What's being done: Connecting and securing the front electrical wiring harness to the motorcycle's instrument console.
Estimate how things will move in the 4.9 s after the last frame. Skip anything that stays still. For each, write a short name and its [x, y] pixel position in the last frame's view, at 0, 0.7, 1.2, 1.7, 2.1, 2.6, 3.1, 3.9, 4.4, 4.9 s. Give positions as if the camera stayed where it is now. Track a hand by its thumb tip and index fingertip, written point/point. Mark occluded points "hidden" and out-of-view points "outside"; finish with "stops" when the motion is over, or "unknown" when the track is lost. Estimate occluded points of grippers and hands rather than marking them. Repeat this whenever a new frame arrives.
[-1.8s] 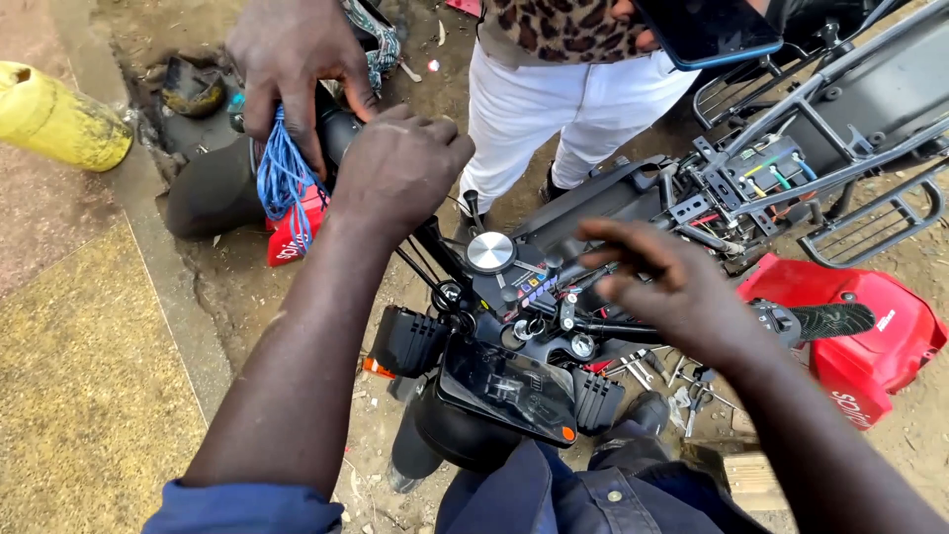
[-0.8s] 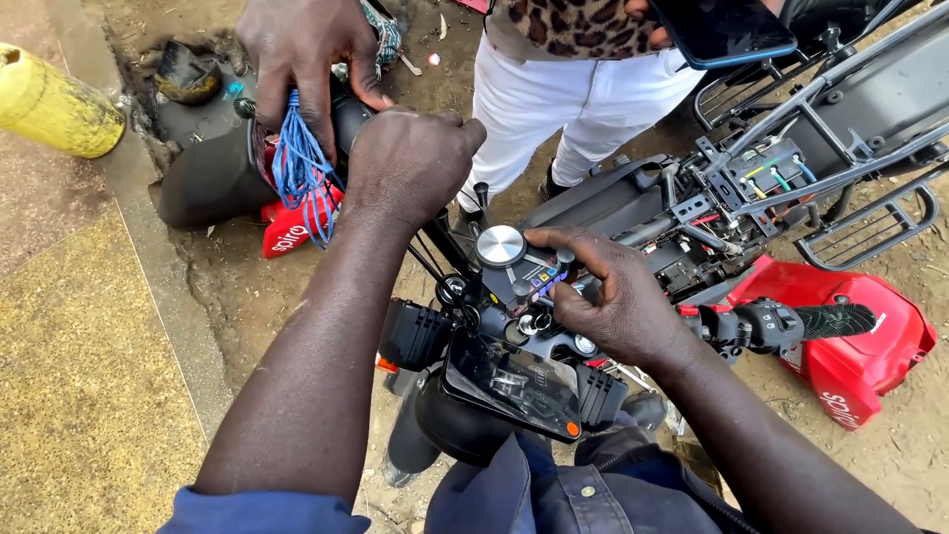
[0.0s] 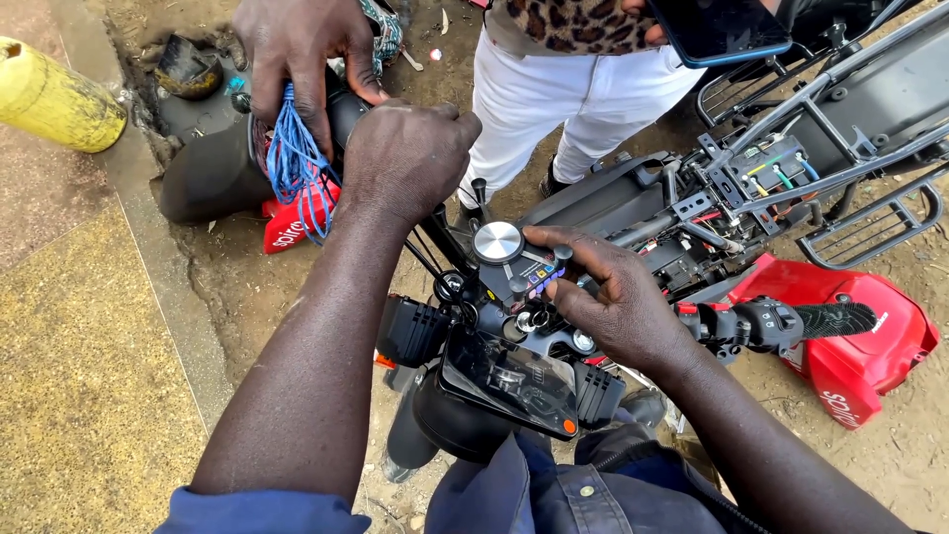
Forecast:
right hand: [552, 278]/[529, 226] [560, 290]/[525, 238] [555, 288]/[528, 236] [561, 289]/[526, 237] [554, 288]/[530, 237] [549, 292]/[530, 237] [552, 293]/[528, 237] [568, 274]/[526, 236] stops

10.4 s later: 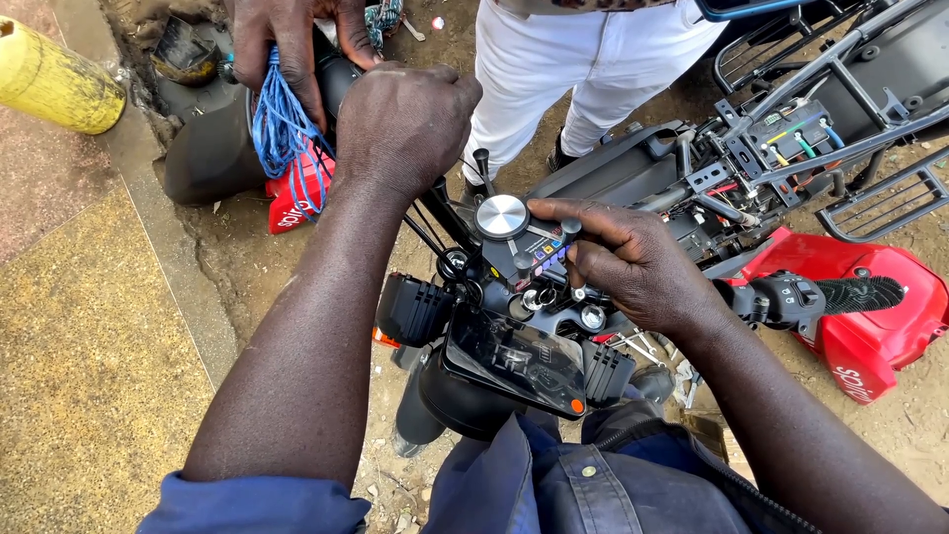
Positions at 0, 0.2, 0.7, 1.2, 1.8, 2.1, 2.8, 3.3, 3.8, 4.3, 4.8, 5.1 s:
left hand: [450, 110]/[450, 103] [448, 110]/[450, 102] [449, 111]/[449, 104] [447, 110]/[449, 101] [444, 211]/[450, 186] [536, 303]/[490, 242] [534, 287]/[511, 222] [532, 302]/[490, 240] [532, 295]/[497, 223] stops
right hand: [575, 254]/[531, 211] [578, 253]/[529, 211] [565, 278]/[533, 209] [555, 276]/[533, 211] [845, 241]/[844, 225] [821, 257]/[811, 262] [821, 259]/[814, 275] [817, 263]/[809, 282] [828, 279]/[805, 267] [823, 279]/[799, 282] [827, 281]/[802, 279] [826, 273]/[800, 274]

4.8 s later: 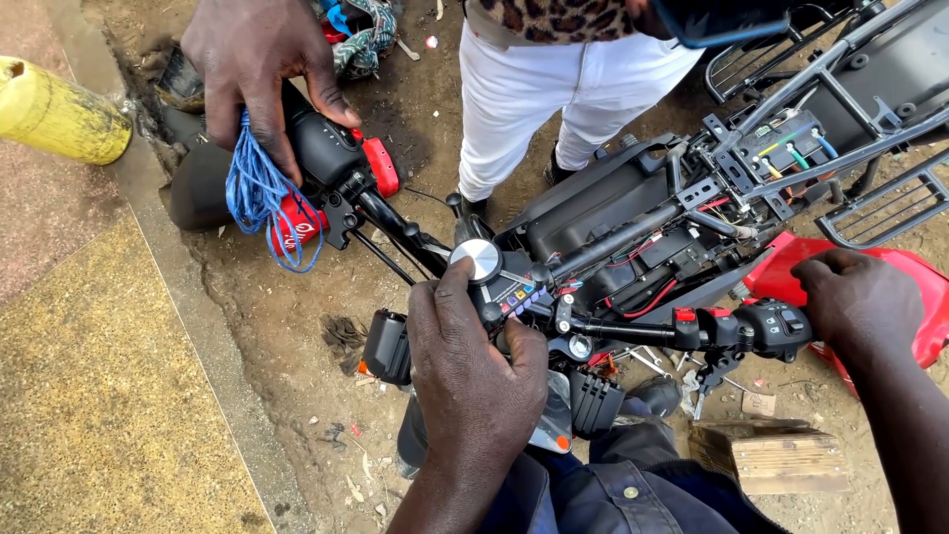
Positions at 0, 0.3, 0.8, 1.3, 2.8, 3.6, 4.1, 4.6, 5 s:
right hand: [821, 293]/[796, 291] [819, 284]/[794, 286] [822, 308]/[807, 273] [824, 310]/[805, 276] [818, 294]/[802, 281] [824, 307]/[806, 279] [820, 282]/[796, 290] [825, 302]/[807, 292] [812, 277]/[801, 280]

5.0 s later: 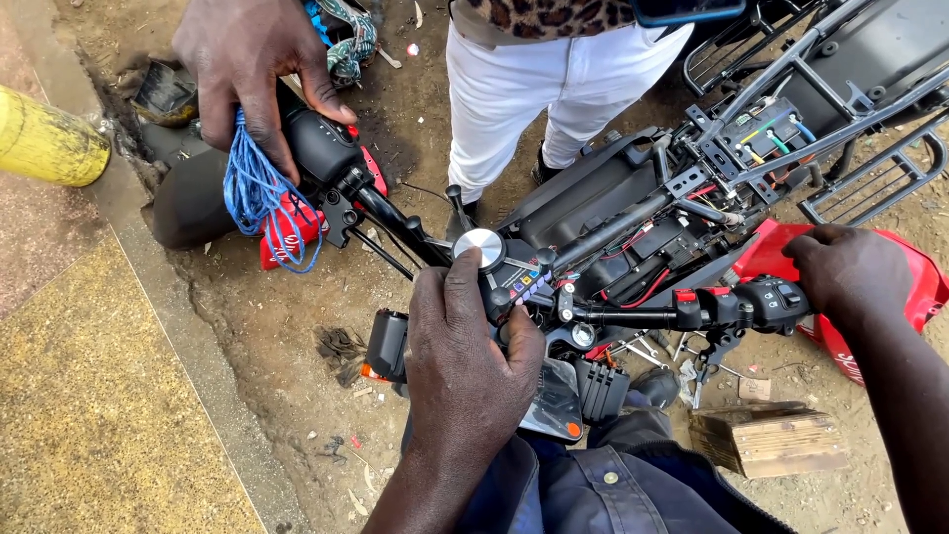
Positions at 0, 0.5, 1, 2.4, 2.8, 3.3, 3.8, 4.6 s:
left hand: [514, 315]/[473, 247] [512, 318]/[474, 250] [515, 314]/[474, 247] [519, 310]/[481, 289] [518, 313]/[480, 285] stops
right hand: [801, 254]/[790, 259] [801, 257]/[791, 265] [802, 256]/[796, 270] [784, 255]/[780, 273] [791, 279]/[772, 263] [786, 254]/[781, 278] [793, 265]/[785, 278] [786, 253]/[789, 277]

